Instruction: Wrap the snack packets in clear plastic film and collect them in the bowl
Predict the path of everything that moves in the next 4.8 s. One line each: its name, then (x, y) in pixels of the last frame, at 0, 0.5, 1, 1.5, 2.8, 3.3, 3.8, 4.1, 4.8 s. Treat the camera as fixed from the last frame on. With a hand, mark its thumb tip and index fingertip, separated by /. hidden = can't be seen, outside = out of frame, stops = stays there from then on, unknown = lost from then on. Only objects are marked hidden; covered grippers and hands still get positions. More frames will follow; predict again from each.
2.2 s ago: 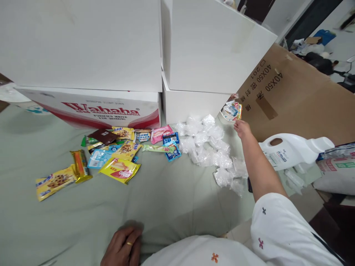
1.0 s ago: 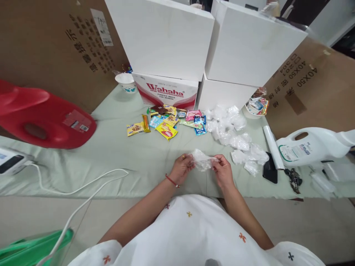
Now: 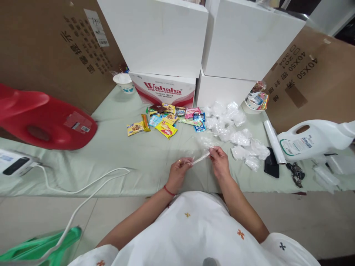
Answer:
clear plastic film sheet: (200, 151) (196, 160) (193, 159) (195, 163) (191, 150) (188, 154) (191, 153) stops
left hand: (192, 164)/(189, 166) (192, 153)/(187, 150) (184, 152)/(184, 160) (185, 158)/(186, 153) (167, 161)/(174, 157) (161, 148)/(159, 147) (175, 162)/(177, 163) (179, 164)/(181, 165) (188, 167)/(185, 155)
right hand: (209, 149)/(210, 151) (207, 158)/(207, 158) (203, 166)/(203, 162) (206, 154)/(206, 151) (177, 174)/(174, 172) (200, 168)/(194, 168) (203, 170)/(198, 170) (206, 158)/(197, 165) (197, 165)/(200, 166)

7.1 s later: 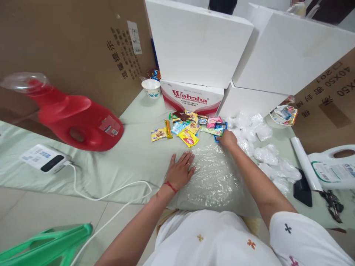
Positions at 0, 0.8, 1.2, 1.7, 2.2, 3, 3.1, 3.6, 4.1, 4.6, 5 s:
blue cracker packet: (218, 138) (190, 139) (187, 138) (197, 142) (182, 135) (182, 142) (181, 143) (184, 141) (187, 132) (206, 172) (212, 173)
light blue snack packet: (179, 128) (179, 128) (179, 128) (179, 128) (179, 133) (179, 141) (178, 142) (182, 141) (184, 132) (199, 170) (202, 168)
yellow snack packet with red logo: (188, 137) (202, 144) (214, 140) stops
left hand: (194, 167)/(195, 155) (194, 167)/(195, 155) (193, 167)/(195, 156) (193, 167)/(194, 156) (193, 166)/(195, 156) (193, 166)/(194, 157) (193, 166)/(195, 157) (193, 166)/(194, 156) (192, 166)/(193, 155) (193, 167)/(194, 156) (185, 171)/(188, 160)
right hand: (217, 137)/(223, 134) (192, 139)/(191, 139) (187, 135)/(189, 133) (199, 142)/(198, 138) (183, 137)/(184, 132) (183, 144)/(186, 136) (182, 147)/(182, 138) (189, 140)/(187, 142) (193, 134)/(190, 132) (210, 173)/(198, 164) (233, 184)/(226, 185)

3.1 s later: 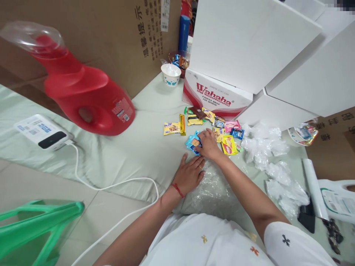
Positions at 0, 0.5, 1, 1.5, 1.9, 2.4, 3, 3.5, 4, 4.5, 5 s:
clear plastic film sheet: (213, 188) (213, 188) (213, 188) (213, 188) (213, 188) (220, 183) (218, 170) (215, 165) (217, 172) (219, 176) (230, 180)
blue cracker packet: (195, 143) (198, 143) (207, 134) (216, 179) (225, 184) (225, 184) (225, 184) (226, 179) (221, 183) (220, 174) (224, 175)
light blue snack packet: (191, 142) (196, 142) (204, 134) (210, 177) (213, 175) (213, 175) (213, 175) (218, 170) (215, 171) (211, 172) hidden
left hand: (204, 172)/(207, 161) (204, 172)/(207, 161) (204, 171)/(206, 159) (204, 172)/(206, 160) (198, 177)/(204, 165) (196, 204)/(199, 205) (206, 171)/(207, 166) (215, 181)/(224, 177) (214, 181)/(222, 178) (196, 160)/(194, 158) (216, 171)/(219, 173)
right hand: (194, 148)/(196, 138) (203, 143)/(201, 144) (213, 139)/(209, 136) (221, 182)/(210, 170) (248, 201)/(240, 200) (248, 214)/(243, 214) (239, 170)/(237, 171) (220, 160)/(217, 152) (222, 176)/(216, 173) (216, 185)/(207, 178) (224, 194)/(215, 191)

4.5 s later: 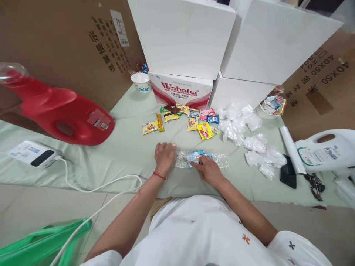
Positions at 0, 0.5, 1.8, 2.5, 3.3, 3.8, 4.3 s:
clear plastic film sheet: (201, 159) (210, 160) (208, 156) (209, 154) (268, 128) (272, 102) (275, 103)
blue cracker packet: (200, 157) (203, 156) (206, 153) (209, 154) (268, 128) (272, 102) (275, 103)
left hand: (174, 148)/(173, 148) (195, 154)/(200, 156) (206, 159)/(208, 156) (204, 156)/(198, 150) (183, 169)/(185, 164) unknown
right hand: (197, 167)/(189, 163) (203, 171)/(196, 171) (211, 159)/(211, 158) (215, 158)/(214, 158) (275, 135)/(273, 133) (282, 102)/(281, 100) (285, 108)/(288, 105)

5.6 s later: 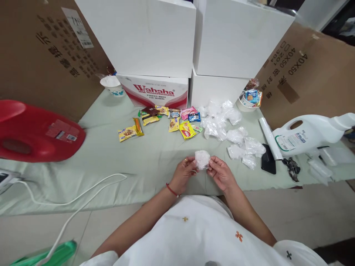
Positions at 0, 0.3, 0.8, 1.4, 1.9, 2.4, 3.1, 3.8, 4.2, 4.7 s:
clear plastic film sheet: (202, 160) (198, 160) (204, 166) (204, 163) (200, 161) (198, 159) (192, 156) (191, 161) (194, 158) (191, 158)
left hand: (198, 160)/(194, 161) (201, 164)/(198, 166) (192, 166)/(189, 167) (199, 172)/(204, 173) (197, 169)/(199, 171) (182, 153)/(181, 159) (169, 150)/(167, 155) (165, 148)/(168, 152) (163, 147)/(162, 152) (185, 162)/(186, 160)
right hand: (210, 160)/(210, 164) (201, 170)/(200, 173) (216, 157)/(217, 162) (214, 158)/(212, 162) (207, 165)/(206, 166) (213, 160)/(215, 164) (214, 164)/(216, 165) (213, 177)/(204, 166) (224, 167)/(226, 164) (192, 152)/(193, 150)

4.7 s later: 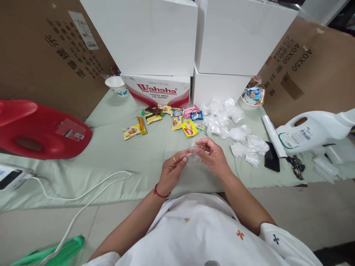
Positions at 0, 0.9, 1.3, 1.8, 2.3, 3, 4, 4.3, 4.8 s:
clear plastic film sheet: (194, 154) (194, 159) (196, 158) (202, 163) (197, 158) (188, 169) (192, 171) (196, 170) (192, 168)
left hand: (188, 158)/(189, 157) (187, 163)/(190, 162) (189, 152)/(185, 156) (195, 168)/(196, 170) (189, 160)/(187, 163) (173, 165)/(175, 172) unknown
right hand: (195, 148)/(196, 146) (198, 148)/(200, 153) (207, 153)/(209, 157) (203, 159)/(204, 159) (193, 161)/(190, 163) (199, 162)/(198, 159) (214, 152)/(215, 157) (212, 151)/(213, 157) (209, 145)/(210, 147)

